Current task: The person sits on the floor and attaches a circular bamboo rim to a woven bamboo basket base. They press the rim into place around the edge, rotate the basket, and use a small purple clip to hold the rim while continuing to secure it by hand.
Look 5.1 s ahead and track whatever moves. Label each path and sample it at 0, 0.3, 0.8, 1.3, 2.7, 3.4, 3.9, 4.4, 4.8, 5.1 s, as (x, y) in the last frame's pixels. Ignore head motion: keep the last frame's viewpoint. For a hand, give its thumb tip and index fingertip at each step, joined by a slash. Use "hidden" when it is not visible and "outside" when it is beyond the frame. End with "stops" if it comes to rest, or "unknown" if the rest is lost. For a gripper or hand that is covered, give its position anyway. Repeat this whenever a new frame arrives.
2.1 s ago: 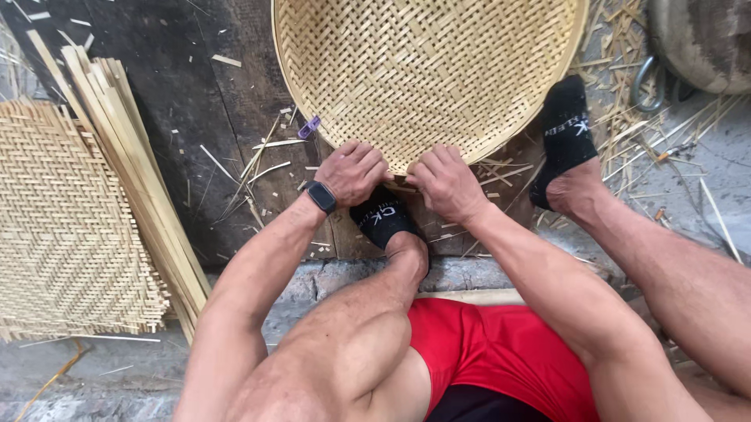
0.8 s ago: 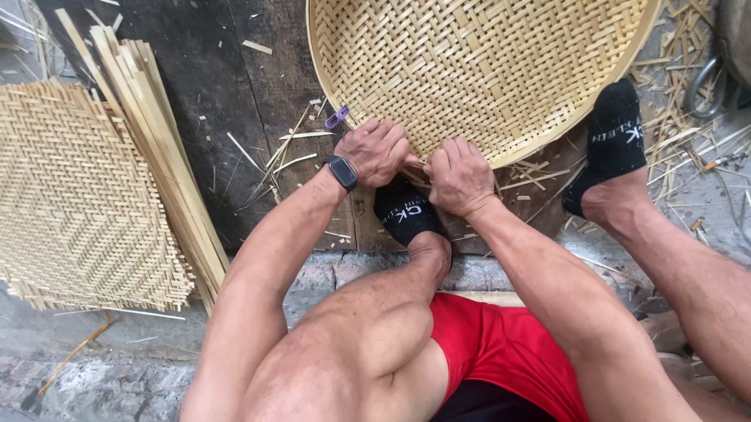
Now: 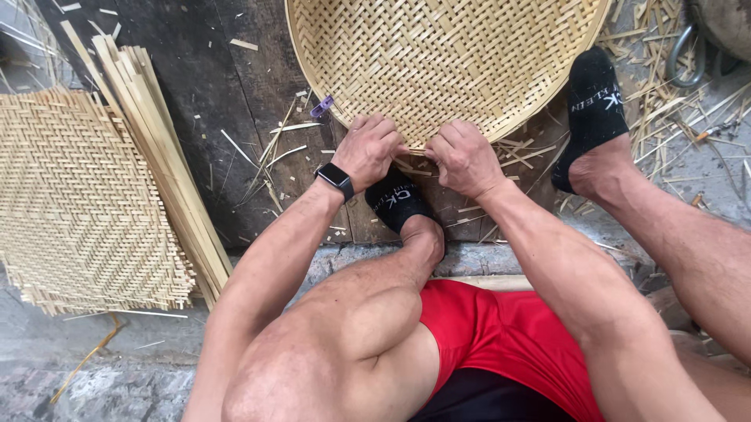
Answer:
woven bamboo basket with fitted rim: (446, 18) (446, 24) (444, 11) outside (457, 4) outside outside outside outside outside
small purple clip: (322, 107) (322, 107) (322, 107) (322, 107) (322, 107) outside outside outside outside hidden
left hand: (402, 149)/(397, 144) (404, 152)/(401, 146) (400, 148)/(397, 141) (395, 145)/(375, 131) (385, 131)/(392, 140) (430, 146)/(412, 119) (427, 151)/(415, 141) (305, 140)/(289, 133) (459, 142)/(455, 132) (454, 143)/(444, 139)
right hand: (431, 152)/(434, 149) (431, 160)/(434, 152) (447, 156)/(450, 149) (441, 158)/(451, 140) (436, 152)/(445, 146) (465, 135)/(472, 110) (514, 162)/(523, 137) (714, 85)/(715, 63) (530, 94)/(529, 81) (499, 127)/(508, 109)

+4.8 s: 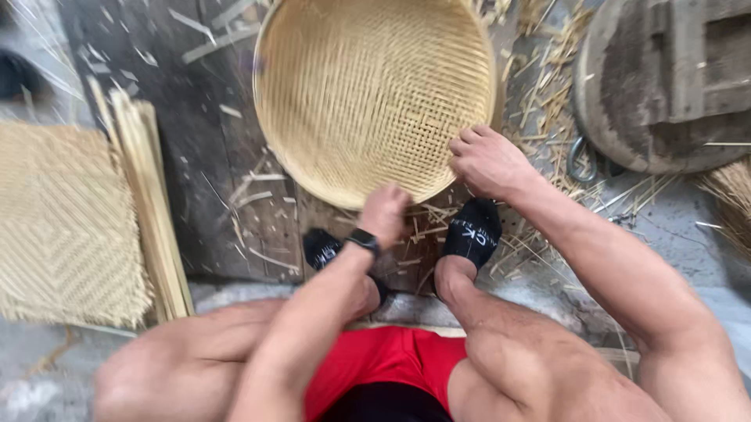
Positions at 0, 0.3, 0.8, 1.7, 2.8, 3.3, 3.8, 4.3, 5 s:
woven bamboo basket with fitted rim: (374, 91) (386, 78) (389, 85) (374, 94) (388, 126) (387, 128) (388, 131) (383, 133) (338, 85)
small purple clip: (253, 61) hidden hidden hidden (406, 8) (403, 7) (409, 5) (587, 96) hidden
left hand: (408, 208)/(406, 200) (401, 209)/(393, 204) (370, 201)/(362, 201) (407, 209)/(393, 210) (303, 121)/(281, 115) (326, 53)/(298, 34) (338, 43)/(323, 43) (376, 24)/outside (416, 184)/(421, 168)
right hand: (458, 179)/(458, 169) (434, 201)/(443, 188) (450, 184)/(446, 172) (446, 178)/(451, 161) (488, 90)/(506, 105) (456, 70)/(484, 36) (406, 10)/outside (599, 75)/(595, 72) (474, 151)/(469, 142)

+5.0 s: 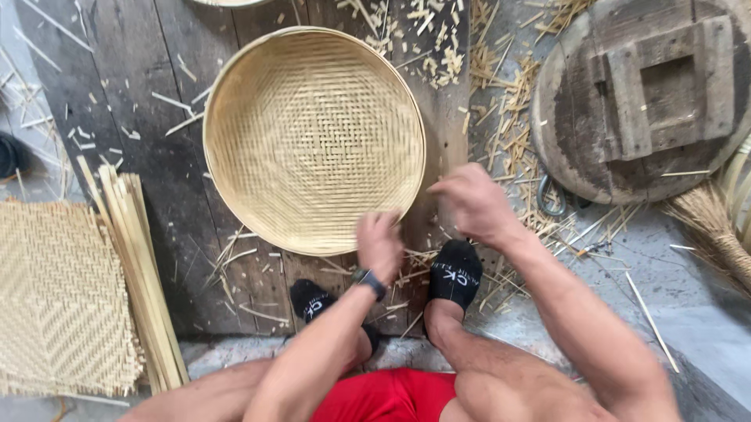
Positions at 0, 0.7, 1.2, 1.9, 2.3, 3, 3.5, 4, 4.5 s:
woven bamboo basket with fitted rim: (315, 142) (319, 144) (330, 151) (360, 149) (359, 150) (354, 159) (367, 180) (370, 200) (245, 75)
left hand: (397, 226)/(400, 210) (390, 239)/(379, 240) (398, 240)/(391, 233) (267, 180)/(268, 179) (271, 177)/(269, 174) (251, 153)/(255, 147) (259, 173)/(254, 139) (247, 157)/(250, 135) (142, 165)/(159, 148)
right hand: (445, 197)/(439, 188) (405, 222)/(406, 210) (553, 141)/(569, 125) (466, 148)/(471, 148) (467, 148)/(472, 145) (466, 151)/(474, 141) (442, 61)/(444, 57) (569, 44)/(545, 71) (525, 134)/(518, 136)

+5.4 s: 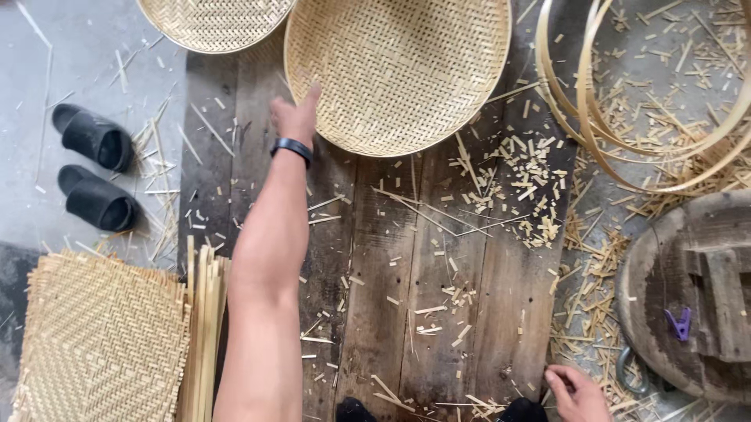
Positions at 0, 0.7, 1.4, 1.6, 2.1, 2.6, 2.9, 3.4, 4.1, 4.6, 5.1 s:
woven bamboo basket base: (398, 49) (405, 228) (433, 280) stops
circular bamboo rim hoop: (657, 76) (657, 76) (438, 280) (419, 305) (456, 375) outside outside outside outside (491, 382) (421, 253)
left hand: (314, 80)/(286, 91) (336, 285)/(329, 272) (327, 254)/(326, 222) (353, 279)/(360, 253) outside/(480, 421) outside outside outside outside outside outside
right hand: (547, 372)/(548, 365) (590, 203)/(609, 181) outside outside/(584, 395) outside outside outside outside outside outside (683, 340)/(700, 319)

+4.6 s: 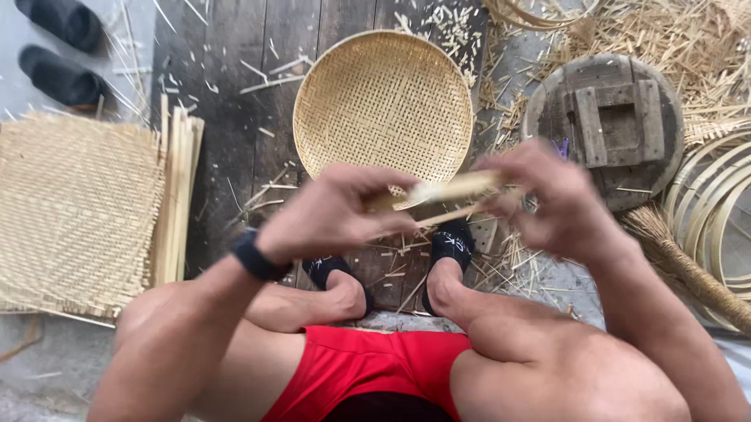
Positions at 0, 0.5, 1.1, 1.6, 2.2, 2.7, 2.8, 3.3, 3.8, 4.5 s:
small purple clip: (563, 148) (562, 146) (554, 155) (529, 120) (389, 58) (380, 65) (368, 54) (359, 58) (356, 66) hidden
woven bamboo basket base: (383, 120) (383, 120) (383, 120) (384, 128) (386, 142) (389, 138) (384, 135) (389, 143) (390, 144) (394, 150)
circular bamboo rim hoop: (428, 205) (370, 76) (383, 152) (388, 159) (389, 179) (394, 171) (384, 159) (387, 150) (387, 146) (391, 153)
left hand: (406, 225)/(413, 202) (293, 42)/(286, 23) (304, 114)/(298, 114) (331, 82)/(330, 71) (366, 76)/(368, 72) (365, 73)/(368, 67) (358, 80)/(356, 60) (334, 234)/(333, 204) (342, 225)/(328, 212) (348, 227)/(326, 217)
right hand: (482, 207)/(485, 168) (562, 157)/(573, 143) (543, 157)/(558, 147) (526, 136)/(517, 110) (390, 56)/(392, 51) (390, 156)/(386, 132) (384, 227)/(383, 200) (416, 251)/(404, 230) (428, 249)/(412, 231) (412, 240)/(416, 236)

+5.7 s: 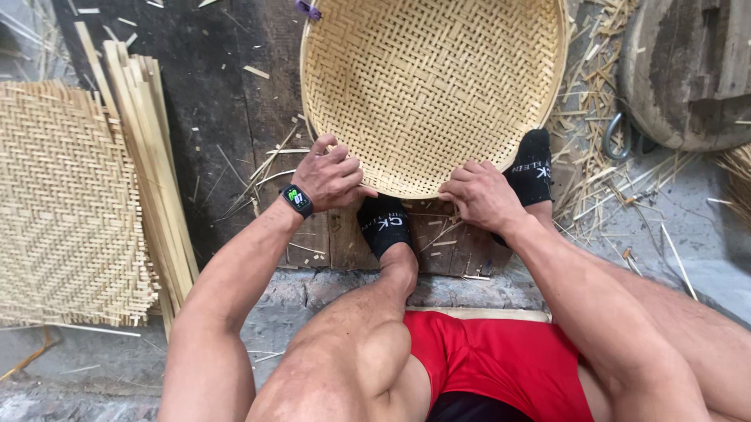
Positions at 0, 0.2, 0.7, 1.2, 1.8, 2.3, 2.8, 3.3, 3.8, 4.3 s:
small purple clip: (309, 9) (308, 8) (306, 14) (308, 20) (316, 27) stops
left hand: (374, 190)/(351, 178) (374, 188)/(350, 178) (374, 191)/(350, 182) (360, 191)/(338, 166) stops
right hand: (444, 199)/(446, 193) (443, 198)/(445, 193) (440, 200)/(449, 187) (450, 197)/(454, 187) outside outside outside outside outside (541, 2)/(555, 12)

